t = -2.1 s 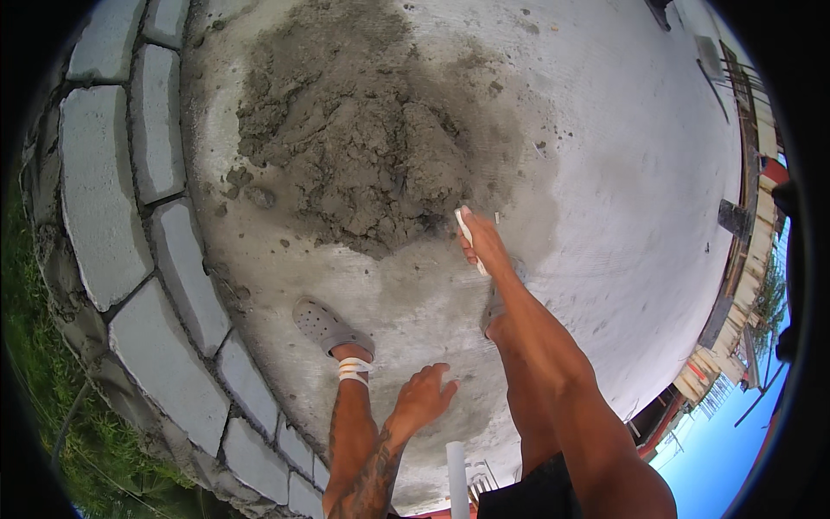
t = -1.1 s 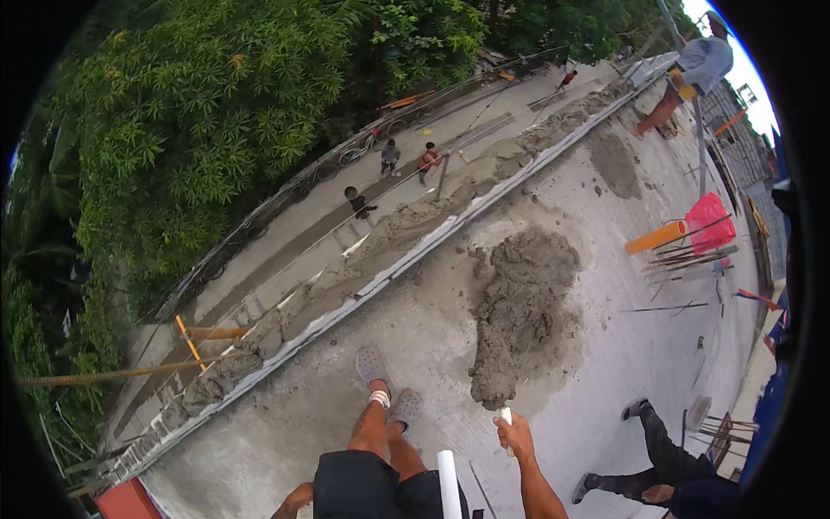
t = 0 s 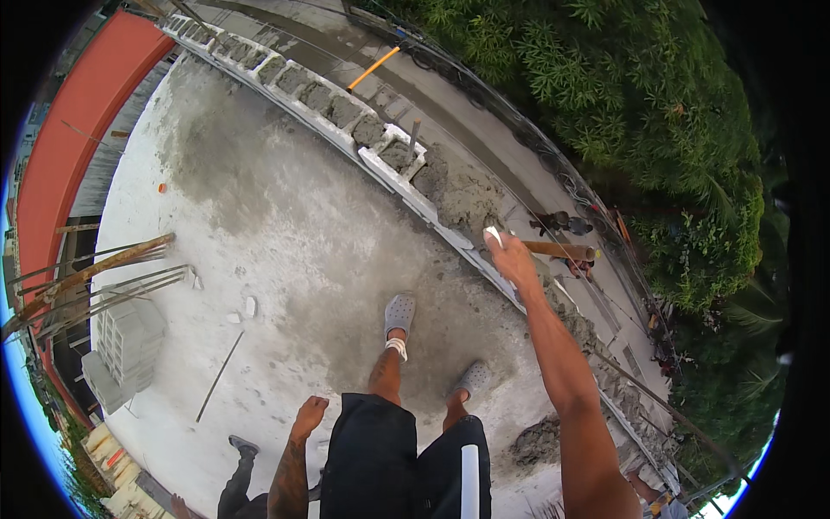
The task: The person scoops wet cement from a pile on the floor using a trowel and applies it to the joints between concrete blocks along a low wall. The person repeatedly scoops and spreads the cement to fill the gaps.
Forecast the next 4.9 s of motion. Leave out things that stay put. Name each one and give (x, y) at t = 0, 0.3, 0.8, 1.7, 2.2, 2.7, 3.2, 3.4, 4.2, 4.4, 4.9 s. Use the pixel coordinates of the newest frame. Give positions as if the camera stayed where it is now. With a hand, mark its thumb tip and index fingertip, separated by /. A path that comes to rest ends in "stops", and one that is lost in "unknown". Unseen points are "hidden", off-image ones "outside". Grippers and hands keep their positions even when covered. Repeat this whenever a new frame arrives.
pointed trowel with white handle: (480, 217) (443, 190) (444, 197) (403, 216) (431, 229) (460, 340) (507, 481) outside (545, 476) (539, 479) (505, 470)
left hand: (326, 400)/(323, 402) (330, 408)/(332, 411) (332, 394)/(333, 396) (316, 405)/(318, 408) (330, 386)/(330, 386) (342, 385)/(337, 381) (370, 414)/(366, 372) (410, 418)/(414, 375) (526, 456)/(531, 443) (516, 464)/(518, 451) (485, 473)/(486, 464)
right hand: (487, 238)/(493, 252) (447, 224)/(458, 205) (436, 250)/(454, 228) (389, 249)/(388, 257) (424, 268)/(432, 274) (455, 362)/(453, 365) (499, 482)/(491, 476) outside/(525, 518) (539, 476)/(534, 476) (533, 479)/(527, 479) (499, 475)/(493, 476)

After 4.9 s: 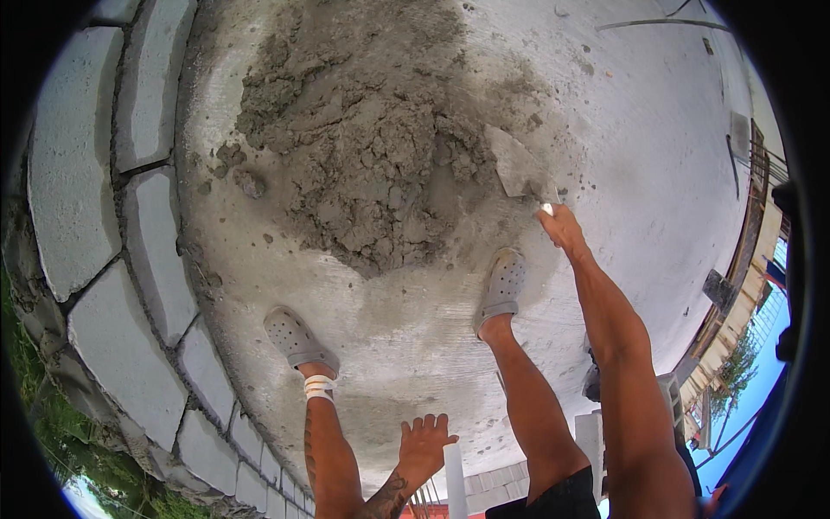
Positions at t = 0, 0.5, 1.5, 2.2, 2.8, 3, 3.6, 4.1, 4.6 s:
pointed trowel with white handle: (523, 179) (453, 177) (432, 158) (433, 163) (434, 159) (449, 171) (475, 360) (411, 491) (315, 518)
left hand: (451, 439)/(440, 421) (450, 418)/(437, 402) (450, 416)/(438, 400) (449, 407)/(436, 395) (448, 410)/(434, 395) (446, 409)/(431, 394) (285, 430)/(277, 413) (369, 505)/(372, 501) (408, 512)/(408, 508)
right hand: (534, 212)/(540, 224) (462, 201)/(470, 197) (456, 190)/(466, 200) (453, 198)/(461, 216) (451, 176)/(458, 204) (467, 178)/(479, 212) (500, 402)/(495, 408) (449, 515)/(462, 501) outside

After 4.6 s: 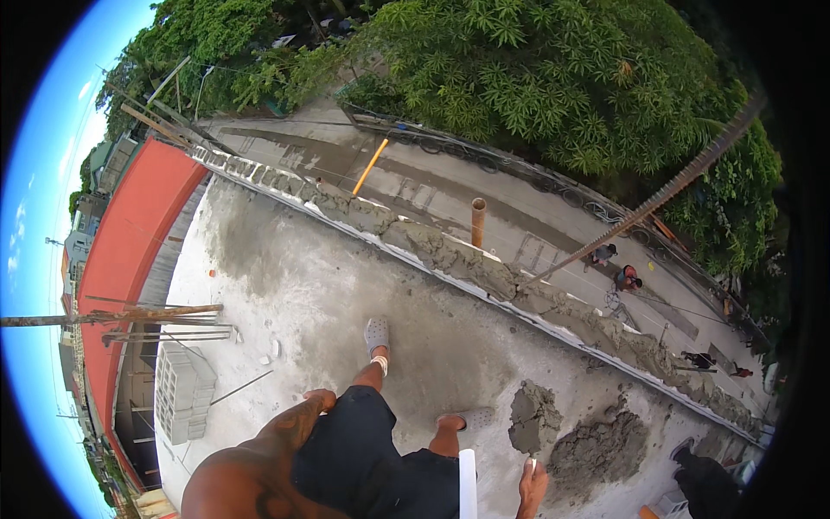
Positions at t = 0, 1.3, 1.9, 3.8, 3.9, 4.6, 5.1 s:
pointed trowel with white handle: (533, 439) (320, 202) (341, 232) (534, 495) (540, 498) (514, 479) (568, 464)
left hand: (328, 409)/(327, 407) (310, 421)/(321, 430) (285, 381)/(293, 391) (473, 424)/(468, 396) (484, 430)/(479, 402) (510, 480)/(512, 471) (507, 490)/(505, 479)
right hand: (528, 461)/(529, 468) (320, 217)/(329, 211) (334, 252)/(345, 254) (512, 492)/(506, 491) (521, 494)/(515, 493) (507, 474)/(504, 471) (558, 468)/(552, 469)

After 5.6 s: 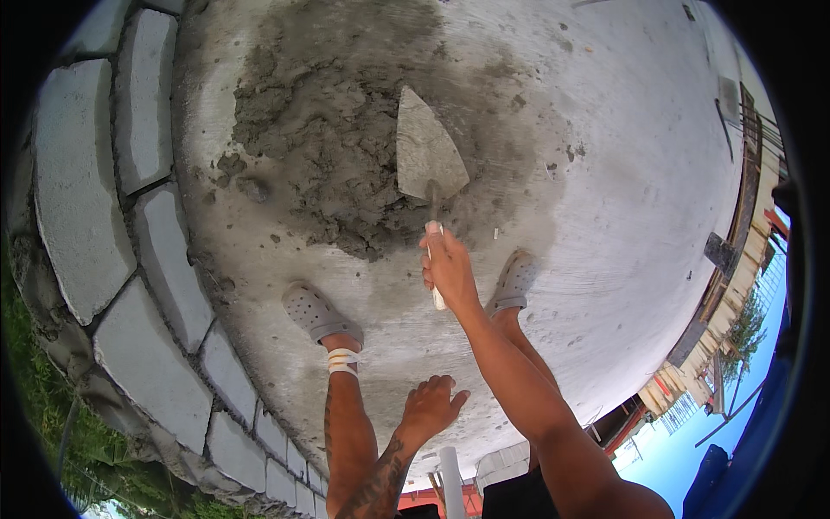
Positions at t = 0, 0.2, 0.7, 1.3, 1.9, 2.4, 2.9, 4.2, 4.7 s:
pointed trowel with white handle: (431, 175) (429, 188) (412, 171) (491, 236) (404, 193) (464, 484) outside outside outside
left hand: (464, 395)/(448, 387) (464, 390)/(448, 383) (468, 401)/(452, 391) (461, 388)/(445, 378) (431, 382)/(416, 368) (285, 409)/(281, 396) (319, 497)/(321, 488) (437, 518)/(437, 513) outside
right hand: (425, 229)/(422, 251) (436, 223)/(442, 249) (420, 203)/(427, 215) (488, 272)/(488, 276) (428, 240)/(437, 247) (479, 503)/(488, 504) outside outside outside

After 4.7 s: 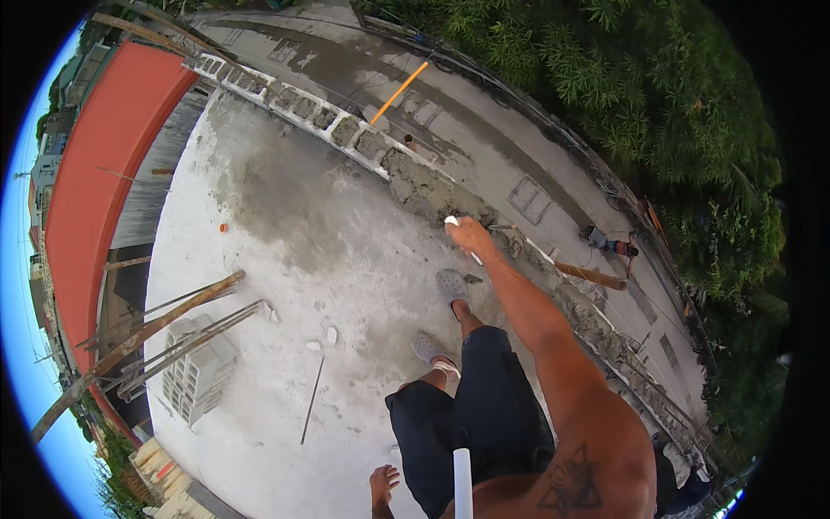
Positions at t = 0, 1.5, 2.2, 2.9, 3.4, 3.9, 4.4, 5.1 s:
pointed trowel with white handle: (436, 208) (492, 372) (493, 477) (540, 516) (566, 471) (568, 424) (571, 430) (574, 434)
left hand: (386, 466)/(391, 466) (333, 296)/(329, 304) (528, 373)/(519, 370) (622, 459)/(618, 455) (600, 457)/(600, 453) (564, 447)/(565, 442) stops
right hand: (450, 228)/(457, 238) (473, 388)/(461, 396) (487, 473)/(481, 471) (536, 514)/(532, 509) (564, 469)/(559, 467) (567, 425)/(562, 423) (568, 427)/(565, 431) (570, 436)/(566, 436)

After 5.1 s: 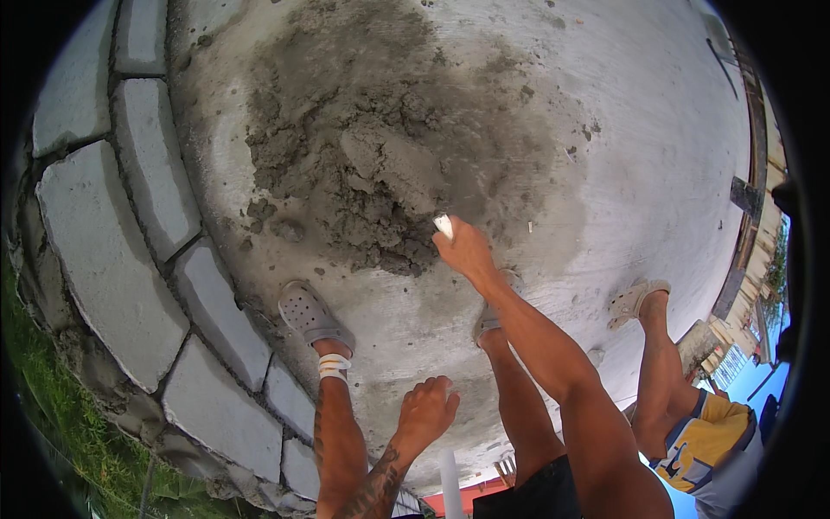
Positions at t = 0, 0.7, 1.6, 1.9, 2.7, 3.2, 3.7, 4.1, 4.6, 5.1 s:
pointed trowel with white handle: (423, 199) (404, 183) (604, 360) (568, 484) outside outside outside (387, 515) (391, 513) outside
left hand: (455, 395)/(447, 387) (463, 405)/(456, 394) (362, 484)/(362, 479) (455, 485)/(458, 482) (531, 493)/(534, 486) (526, 492)/(525, 486) outside/(522, 516) outside outside outside/(501, 514)
right hand: (437, 235)/(446, 232) (421, 218)/(432, 223) (605, 409)/(616, 406) (619, 470)/(631, 464) outside outside outside (391, 516)/(383, 514) (396, 515)/(395, 510) outside

